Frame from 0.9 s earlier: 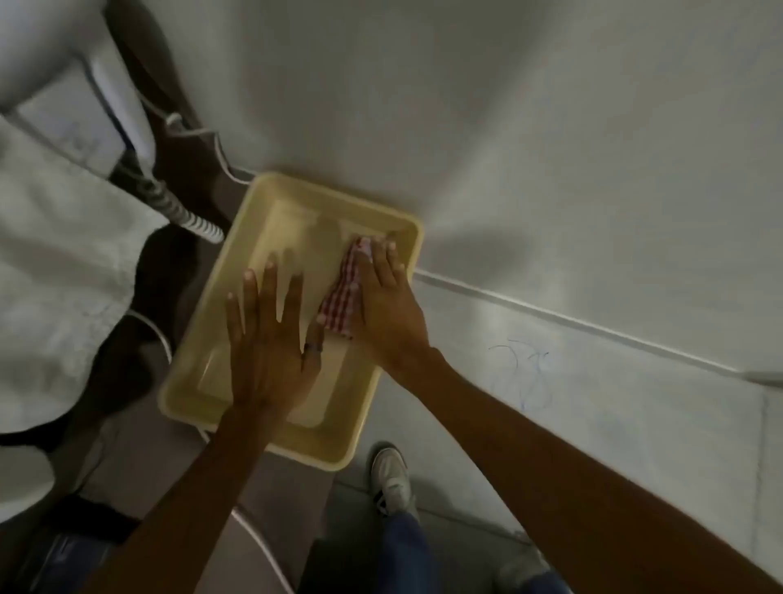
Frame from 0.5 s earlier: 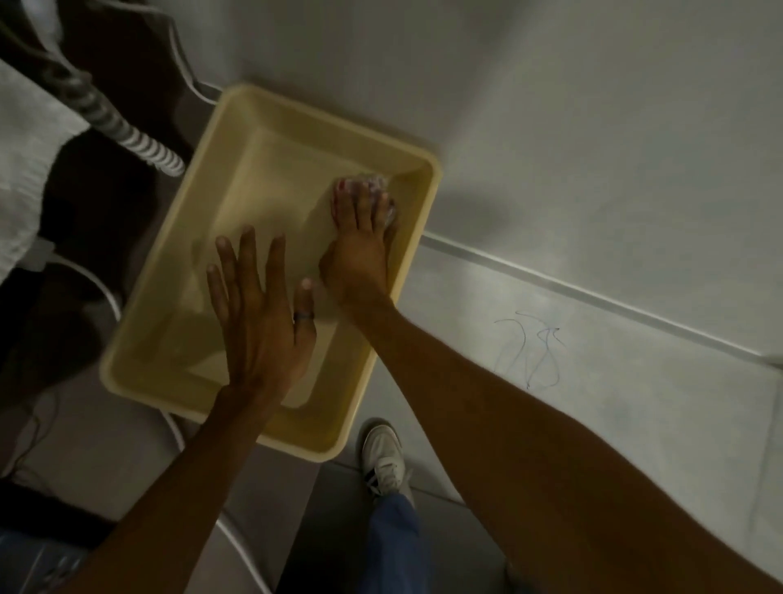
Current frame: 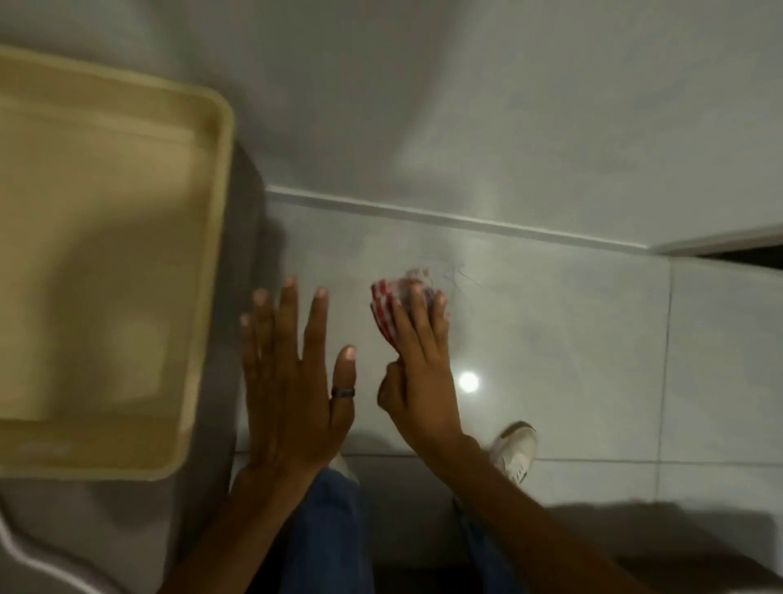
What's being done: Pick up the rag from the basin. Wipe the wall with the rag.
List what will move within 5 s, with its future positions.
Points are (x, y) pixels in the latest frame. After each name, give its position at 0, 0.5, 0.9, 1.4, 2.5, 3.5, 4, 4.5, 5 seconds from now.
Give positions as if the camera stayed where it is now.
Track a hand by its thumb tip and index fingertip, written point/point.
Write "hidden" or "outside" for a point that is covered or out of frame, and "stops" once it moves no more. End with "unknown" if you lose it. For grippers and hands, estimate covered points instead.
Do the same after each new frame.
red and white checkered rag: (399, 306) (480, 328) (488, 288) (484, 272) (418, 326) (484, 255) (428, 328) (493, 266) (433, 334)
left hand: (346, 342)/(309, 282) (414, 343)/(402, 312) (395, 321)/(383, 296) (396, 319)/(384, 295) (393, 320)/(384, 294) (393, 318)/(382, 293) (390, 320)/(383, 295) (391, 320)/(383, 296) (429, 313)/(444, 318)
right hand: (401, 362)/(407, 297) (474, 348)/(486, 320) (477, 296)/(497, 280) (479, 281)/(488, 260) (419, 344)/(414, 320) (474, 263)/(491, 248) (426, 344)/(424, 320) (484, 283)/(495, 258) (436, 320)/(450, 295)

